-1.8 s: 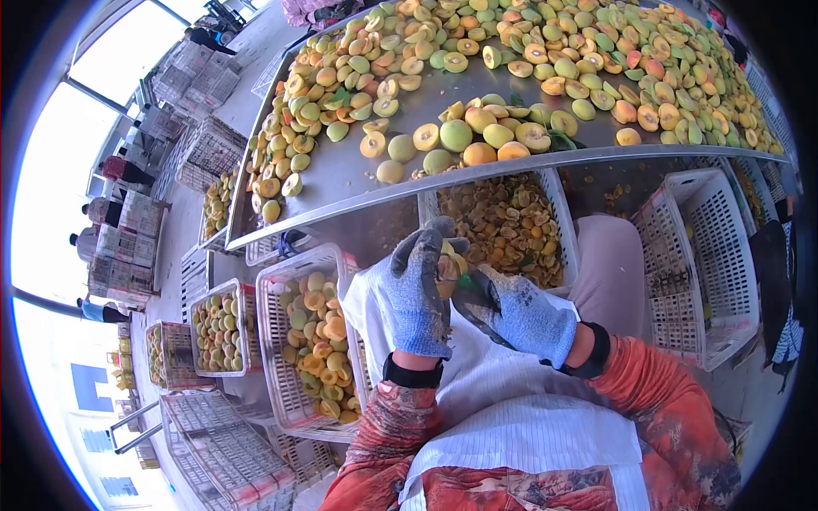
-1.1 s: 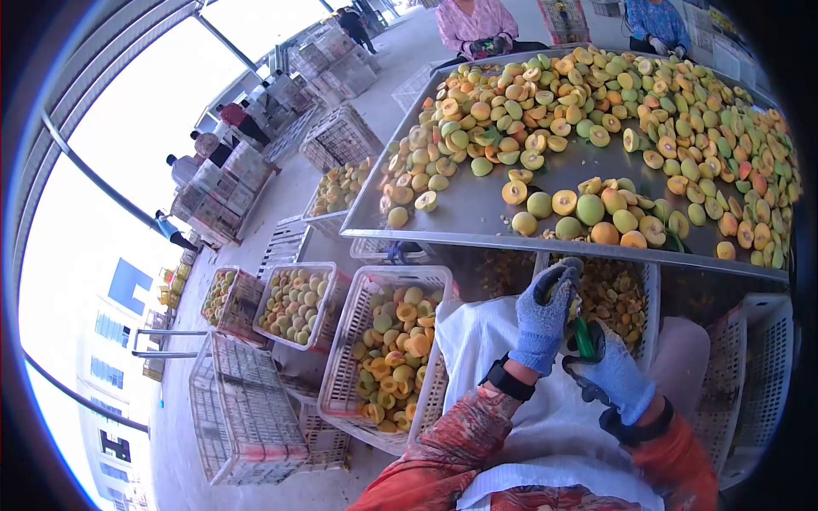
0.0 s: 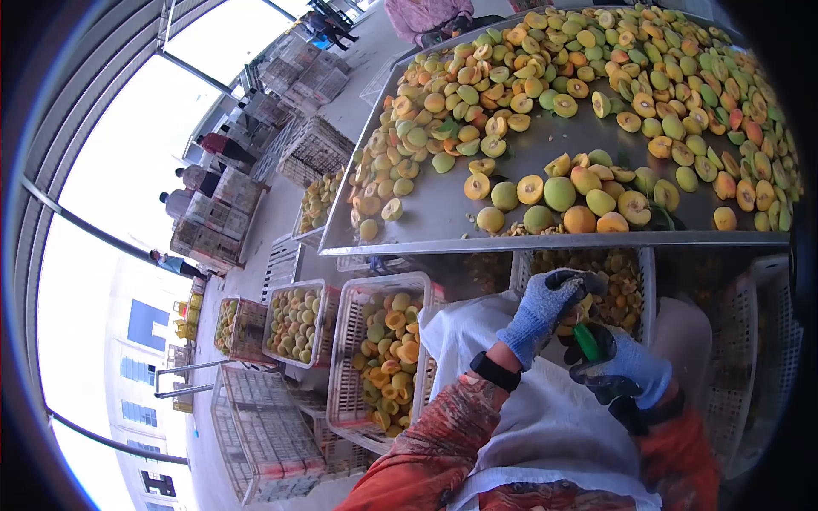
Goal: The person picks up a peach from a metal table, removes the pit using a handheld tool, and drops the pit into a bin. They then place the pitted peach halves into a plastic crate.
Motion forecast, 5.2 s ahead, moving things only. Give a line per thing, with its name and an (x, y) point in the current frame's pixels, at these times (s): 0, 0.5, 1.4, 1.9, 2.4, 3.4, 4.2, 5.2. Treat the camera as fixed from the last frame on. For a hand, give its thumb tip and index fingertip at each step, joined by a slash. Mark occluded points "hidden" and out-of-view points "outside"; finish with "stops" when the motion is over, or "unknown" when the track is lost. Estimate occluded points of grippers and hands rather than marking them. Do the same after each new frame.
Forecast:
green-handled pitting tool: (585, 341) (581, 297) hidden (753, 307) (618, 313) (536, 378) (564, 396) (615, 393)
yellow peach half: (582, 307) (554, 282) hidden hidden hidden hidden hidden hidden
yellow-green peach half: (491, 220) (491, 220) (491, 220) (491, 220) (493, 214) (525, 349) (551, 333) (619, 324)
left hand: (583, 287)/(588, 283) (542, 251)/(559, 241) (354, 366)/(355, 362) (389, 385)/(378, 380) (503, 220)/(491, 202) (502, 326)/(526, 317) (535, 314)/(551, 298) (621, 288)/(630, 282)
right hand: (575, 375)/(569, 345) (593, 313)/(597, 281) outside/(762, 397) (633, 386)/(669, 170) (607, 339)/(626, 292) (532, 408)/(534, 404) (560, 383)/(539, 403) (627, 366)/(580, 396)

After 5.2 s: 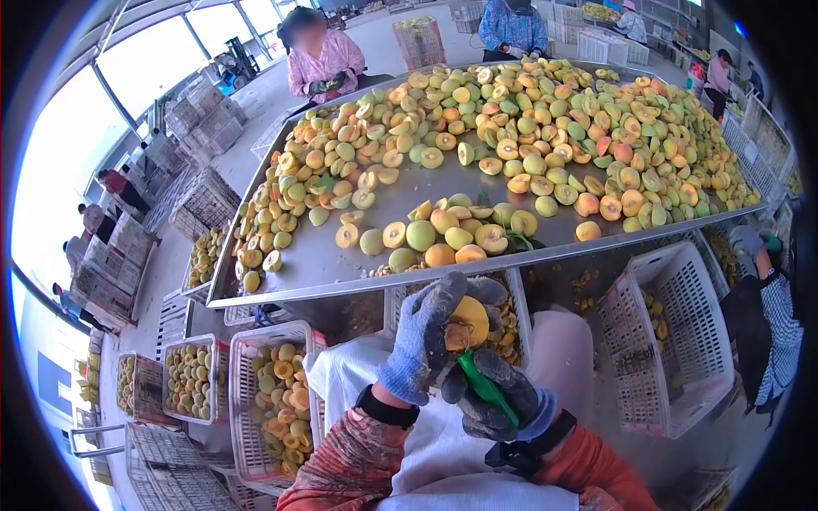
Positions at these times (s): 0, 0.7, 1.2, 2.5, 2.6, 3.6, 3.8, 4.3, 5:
green-handled pitting tool: (478, 378) (473, 333) (475, 334) (432, 393) (435, 384) (430, 375) (421, 371) (429, 366) (452, 343)
green-skinned peach half: (401, 259) (401, 259) (391, 228) (421, 368) (422, 361) (408, 342) (401, 338) (417, 336) (437, 316)
left hand: (457, 290)/(472, 288) (354, 281)/(349, 269) (386, 235)/(386, 227) (408, 344)/(427, 335) (414, 339)/(422, 322) (395, 325)/(409, 312) (382, 316)/(402, 304) (408, 311)/(421, 312) (426, 293)/(436, 288)
right hand: (482, 353)/(446, 387) (463, 347)/(469, 338) (472, 349)/(478, 325) (428, 412)/(425, 389) (435, 394)/(427, 384) (430, 398)/(438, 355) (409, 406)/(411, 374) (419, 399)/(426, 377) (449, 375)/(442, 364)

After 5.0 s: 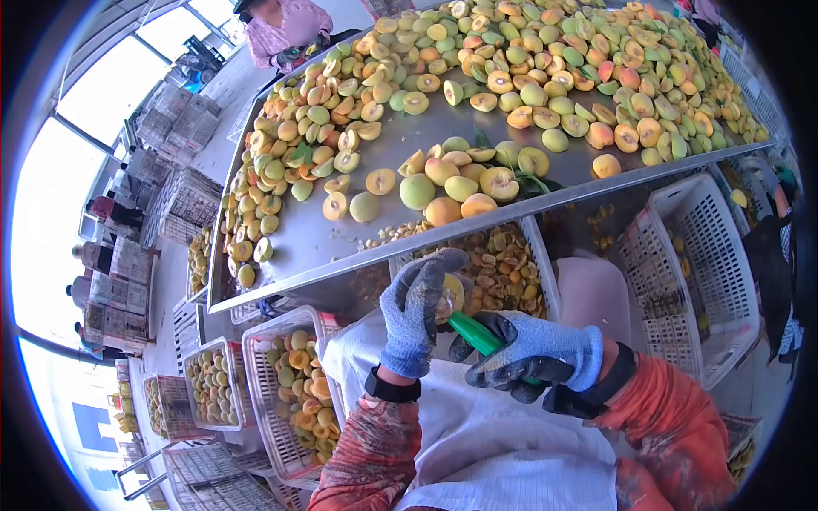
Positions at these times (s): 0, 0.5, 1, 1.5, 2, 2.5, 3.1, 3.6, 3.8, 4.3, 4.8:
green-handled pitting tool: (473, 332) (474, 336) (443, 332) (501, 295) (532, 304) (466, 313) (449, 372) (429, 393) (438, 366) (462, 374) (465, 372)
green-skinned peach half: (450, 295) (447, 304) (412, 292) hidden hidden hidden hidden hidden hidden hidden hidden
large green peach half: (417, 192) (417, 192) (417, 192) (417, 192) (414, 186) (417, 299) (410, 379) (386, 383) (395, 377) (416, 375) (441, 341)
left hand: (431, 270)/(444, 259) (441, 270)/(463, 271) (386, 257)/(424, 263) (278, 372)/(266, 358) (432, 196)/(402, 178) (383, 269)/(419, 262) (395, 354)/(402, 329) (351, 359)/(367, 328) (363, 347)/(397, 332) (395, 350)/(401, 317) (420, 307)/(435, 297)
right hand: (475, 376)/(464, 356) (478, 372)/(460, 353) (443, 380)/(425, 351) (509, 317)/(514, 286) (529, 325)/(539, 297) (482, 332)/(481, 293) (471, 393)/(463, 356) (434, 438)/(427, 403) (472, 384)/(456, 343) (467, 397)/(468, 347) (463, 404)/(466, 377)

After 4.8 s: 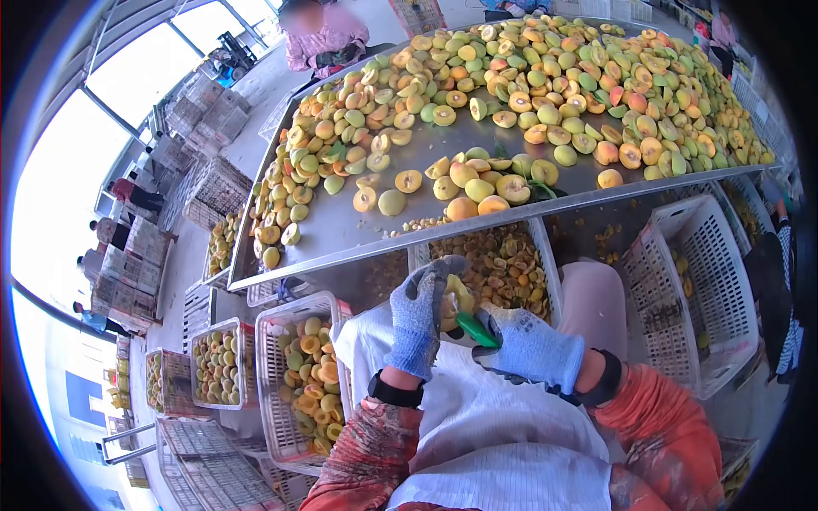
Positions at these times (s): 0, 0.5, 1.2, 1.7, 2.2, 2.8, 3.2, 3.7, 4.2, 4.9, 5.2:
green-handled pitting tool: (474, 330) (517, 256) (525, 275) (484, 268) (453, 319) (441, 315) (456, 283) (498, 261) (489, 285) (464, 278) (440, 303)
large green peach half: (455, 301) (386, 266) hidden hidden hidden hidden hidden hidden hidden hidden hidden
orange peach half: (461, 210) (461, 210) (465, 208) (415, 250) (421, 310) (416, 298) (417, 278) (399, 278) hidden hidden hidden
pale green peach half: (391, 202) (391, 202) (391, 202) (391, 202) (391, 202) (391, 202) (391, 202) (391, 202) (391, 202) (385, 246) (402, 287)
peach pit with yellow flesh: hidden hidden hidden hidden hidden hidden hidden hidden hidden (388, 248) (409, 286)
left hand: (440, 268)/(453, 266) (371, 246)/(381, 236) (472, 213)/(459, 191) (380, 217)/(421, 216) (404, 276)/(426, 271) (394, 262)/(415, 262) (377, 234)/(415, 246) (386, 242)/(407, 253) (332, 263)/(325, 256) (359, 230)/(391, 227) (381, 271)/(400, 259)
right hand: (471, 358)/(475, 336) (518, 273)/(525, 244) (522, 288)/(527, 263) (483, 288)/(486, 248) (462, 344)/(458, 299) (433, 313)/(436, 330) (456, 305)/(454, 261) (517, 276)/(495, 244) (486, 303)/(488, 273) (463, 299)/(464, 264) (442, 326)/(449, 288)

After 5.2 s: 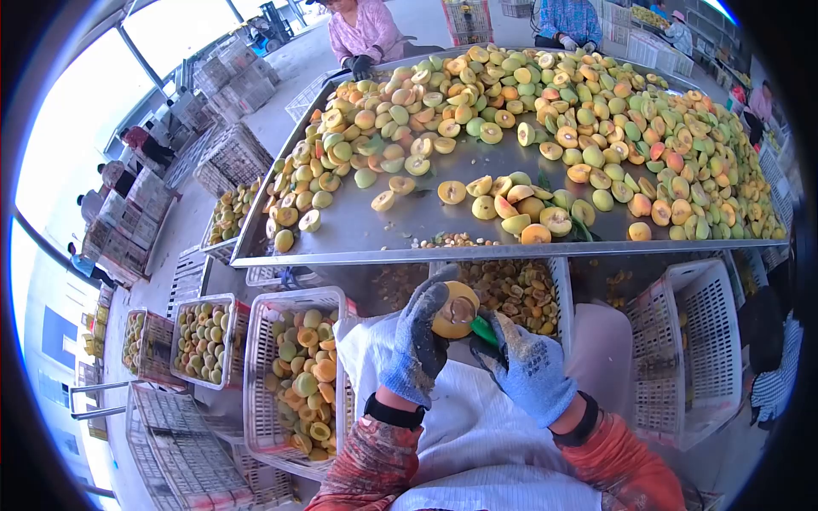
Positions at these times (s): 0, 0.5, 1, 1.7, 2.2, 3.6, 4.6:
green-handled pitting tool: (484, 331) (483, 367) (485, 378) (497, 351) (484, 361) (475, 359) (481, 351)
pale green peach half: (454, 310) (452, 355) (459, 350) (459, 319) (459, 339) (464, 331) (476, 325)
peach pit with yellow flesh: (459, 309) (454, 353) hidden hidden hidden hidden hidden
left hand: (435, 290)/(452, 279) (452, 337)/(459, 313) (463, 337)/(459, 310) (471, 314)/(461, 288) (451, 313)/(453, 300) (449, 312)/(453, 298) (455, 306)/(459, 292)
right hand: (482, 354)/(496, 318) (483, 387)/(496, 352) (471, 397)/(488, 365) (483, 366)/(490, 341) (477, 389)/(485, 363) (480, 384)/(484, 365) (487, 374)/(489, 344)

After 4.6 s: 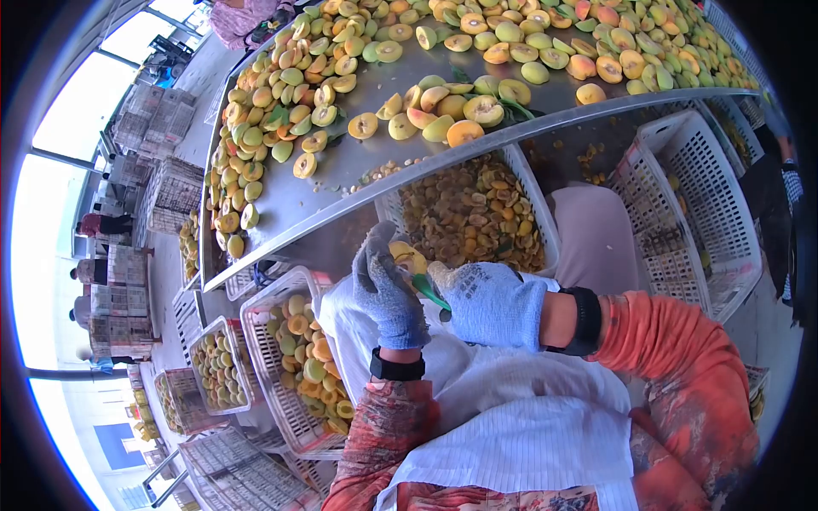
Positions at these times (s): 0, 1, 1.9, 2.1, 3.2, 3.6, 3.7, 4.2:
green-handled pitting tool: (428, 289) (420, 299) (428, 301) (427, 296) (480, 205) (468, 225) (469, 223) (449, 248)
pale green peach half: (406, 262) (397, 270) (407, 278) (401, 271) (397, 229) (434, 251) (435, 244) (409, 223)
peach pit with yellow flesh: hidden hidden (406, 276) (400, 270) (453, 189) (443, 212) (445, 211) hidden
left hand: (373, 251)/(378, 232) (371, 253)/(374, 231) (388, 248)/(413, 236) (383, 242)/(404, 223) (366, 207)/(394, 191) (433, 224)/(439, 209) (431, 222)/(436, 204) (398, 203)/(406, 187)
right hand: (443, 314)/(437, 277) (431, 321)/(429, 290) (442, 329)/(440, 309) (436, 332)/(435, 314) (478, 228)/(481, 192) (477, 248)/(473, 206) (484, 245)/(475, 202) (461, 261)/(461, 229)

